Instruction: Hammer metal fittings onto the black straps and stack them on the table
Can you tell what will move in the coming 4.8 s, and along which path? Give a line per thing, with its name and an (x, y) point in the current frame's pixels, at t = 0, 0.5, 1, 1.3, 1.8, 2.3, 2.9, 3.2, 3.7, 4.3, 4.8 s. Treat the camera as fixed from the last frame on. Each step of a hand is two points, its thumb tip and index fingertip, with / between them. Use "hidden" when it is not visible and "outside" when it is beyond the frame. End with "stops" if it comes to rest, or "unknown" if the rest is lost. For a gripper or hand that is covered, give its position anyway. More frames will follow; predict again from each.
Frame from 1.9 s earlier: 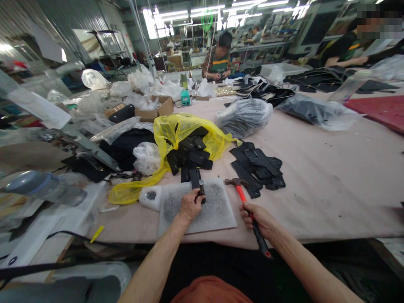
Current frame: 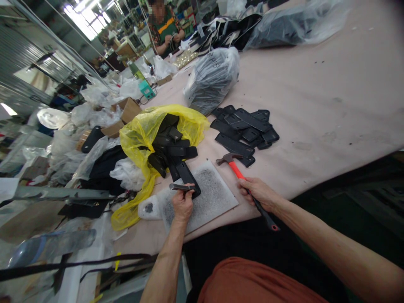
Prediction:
claw hammer with red and black handle: (248, 189) (248, 188) (248, 188) (247, 189) (228, 176) (217, 147) (220, 188) (251, 186) stops
steel punch tool: (181, 187) (178, 191) (186, 187) (189, 185) (190, 184) (190, 183) (192, 187) (190, 184) (186, 185) (167, 190) (169, 189)
black leather strap: (189, 179) (189, 179) (189, 179) (189, 179) (189, 179) (189, 179) (189, 179) (189, 179) (188, 178) (189, 179) (235, 111)
left hand: (191, 189)/(193, 186) (189, 191)/(191, 186) (192, 190)/(194, 186) (193, 190)/(195, 187) (192, 191)/(194, 188) (192, 191)/(194, 189) (193, 192)/(194, 189) (192, 191)/(194, 189) (191, 191)/(194, 187) (176, 190)/(179, 188) (178, 190)/(180, 187)
right hand: (238, 181)/(240, 186) (238, 182)/(240, 186) (237, 181)/(240, 186) (238, 182)/(240, 187) (221, 181)/(233, 189) (201, 185)/(212, 191) (214, 190)/(229, 195) (245, 180)/(251, 190) (189, 176)/(191, 173) (190, 175)/(185, 167) (232, 111)/(234, 105)

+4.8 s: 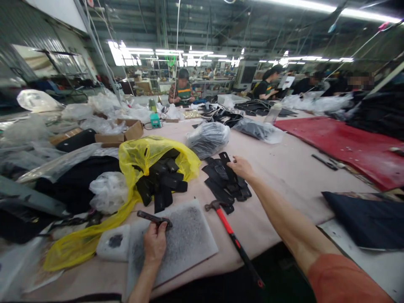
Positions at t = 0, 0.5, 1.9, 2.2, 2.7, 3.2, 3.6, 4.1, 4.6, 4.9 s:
steel punch tool: (154, 219) (154, 219) (152, 219) (154, 218) (161, 208) (162, 213) (164, 213) (166, 214) (168, 212) (173, 210)
black leather strap: (227, 166) (230, 175) hidden hidden hidden hidden hidden hidden hidden hidden
black leather strap: hidden hidden (189, 233) (182, 247) (179, 240) stops
left hand: (164, 222)/(165, 220) (164, 221)/(165, 220) (162, 222)/(163, 222) (164, 221)/(166, 219) (170, 213)/(171, 211) (171, 215)/(173, 213) (172, 215)/(174, 213) (174, 215)/(175, 213) stops
right hand: (227, 166)/(228, 162) (216, 192)/(222, 176) (197, 241)/(195, 231) (191, 258)/(188, 241) (185, 251)/(184, 233) (186, 249)/(186, 237) (183, 256)/(181, 234) (183, 256)/(181, 233) (183, 256)/(181, 234) (217, 228)/(218, 217)

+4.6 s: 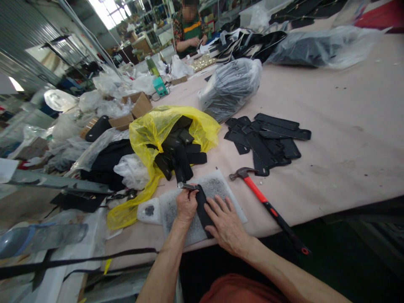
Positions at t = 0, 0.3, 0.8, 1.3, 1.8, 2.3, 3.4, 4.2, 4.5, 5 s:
claw hammer with red and black handle: (266, 204) (266, 204) (267, 211) (230, 176) (251, 182) (263, 185) stops
steel punch tool: (187, 187) (192, 184) (194, 182) (195, 183) (194, 182) (193, 183) (179, 191) (188, 196) (195, 196) (195, 194)
black leather strap: (205, 211) (205, 211) (205, 211) (205, 211) (205, 211) (205, 211) (197, 188) stops
left hand: (195, 189)/(197, 187) (195, 190)/(197, 187) (195, 191)/(197, 187) (195, 190)/(197, 187) (195, 190)/(197, 188) (195, 190)/(197, 188) (188, 195)/(190, 192) (197, 200)/(199, 195) stops
right hand: (208, 226)/(203, 207) (243, 200)/(245, 189) (251, 200)/(255, 206) (210, 188)/(222, 195) unknown

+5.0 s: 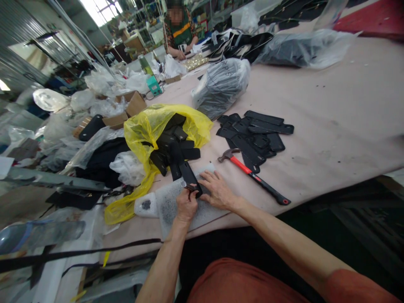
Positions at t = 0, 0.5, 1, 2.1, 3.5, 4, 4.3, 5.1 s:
claw hammer with red and black handle: (253, 175) (253, 185) (251, 172) (245, 189) (211, 188) stops
steel punch tool: (189, 187) (194, 186) (194, 185) (193, 185) (171, 188) stops
black leather strap: (191, 179) (191, 179) (191, 179) (191, 179) (207, 170) (262, 134) stops
black leather strap: hidden hidden hidden hidden hidden hidden (175, 168) (195, 162)
left hand: (194, 191)/(196, 187) (194, 192)/(196, 189) (194, 192)/(196, 190) (194, 192)/(196, 190) (178, 192)/(181, 189) stops
right hand: (203, 195)/(199, 181) (249, 184)/(250, 182) (236, 179)/(241, 183) (244, 186)/(253, 195) (200, 161)/(200, 160) (183, 165)/(188, 163) (176, 169)/(177, 165) (203, 169)/(202, 168)

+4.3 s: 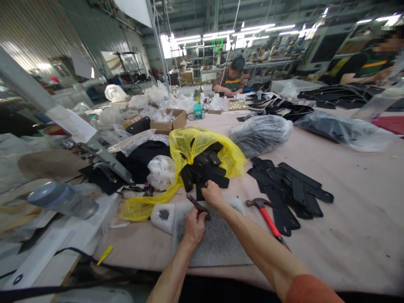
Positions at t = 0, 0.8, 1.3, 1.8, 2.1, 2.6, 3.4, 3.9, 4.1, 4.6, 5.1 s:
claw hammer with red and black handle: (273, 229) (273, 229) (273, 229) (273, 229) (273, 229) (273, 229) (296, 239) (309, 232) (307, 231) (296, 230) (295, 224)
steel punch tool: (198, 205) (196, 205) (197, 204) (209, 202) (210, 205) (212, 206) (218, 205) (221, 205) (222, 205) (222, 207) (220, 204)
black leather strap: (202, 187) (228, 190) (227, 245) (223, 237) stops
left hand: (203, 213)/(205, 212) (204, 212)/(204, 212) (205, 211)/(206, 210) (217, 210)/(219, 207) (219, 211)/(220, 209) (221, 211)/(221, 208) (220, 212)/(223, 209) stops
right hand: (205, 189)/(206, 186) (236, 200)/(233, 198) (237, 256)/(230, 239) (232, 245)/(227, 230) (232, 245)/(227, 230) (232, 246)/(228, 230) (280, 241)/(281, 236) (293, 220)/(290, 227) (290, 224)/(295, 233) (286, 224)/(300, 235) (284, 224)/(293, 236)

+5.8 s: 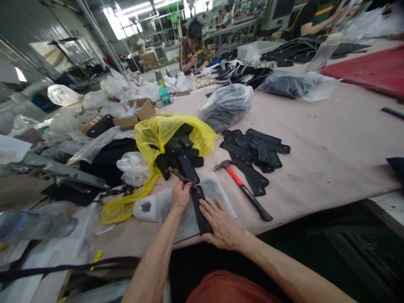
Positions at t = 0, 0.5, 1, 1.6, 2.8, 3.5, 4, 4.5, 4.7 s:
claw hammer with red and black handle: (244, 188) (244, 188) (244, 188) (244, 188) (241, 190) (256, 173) (230, 201) (242, 194) (244, 195)
steel punch tool: (182, 178) (177, 189) (180, 196) (182, 197) (193, 193) (195, 193) (196, 195) (192, 193) (189, 194)
black leather strap: (201, 210) (196, 201) (193, 190) stops
left hand: (190, 184)/(192, 183) (185, 192)/(187, 190) (190, 200)/(192, 197) (192, 200)/(194, 197) stops
right hand: (202, 241)/(198, 209) (197, 224)/(192, 195) (204, 209)/(198, 196) (202, 205)/(198, 193) (235, 189)/(236, 189) (240, 186)/(243, 191) (238, 189)/(244, 195) (234, 192)/(232, 185) (209, 201)/(204, 190)

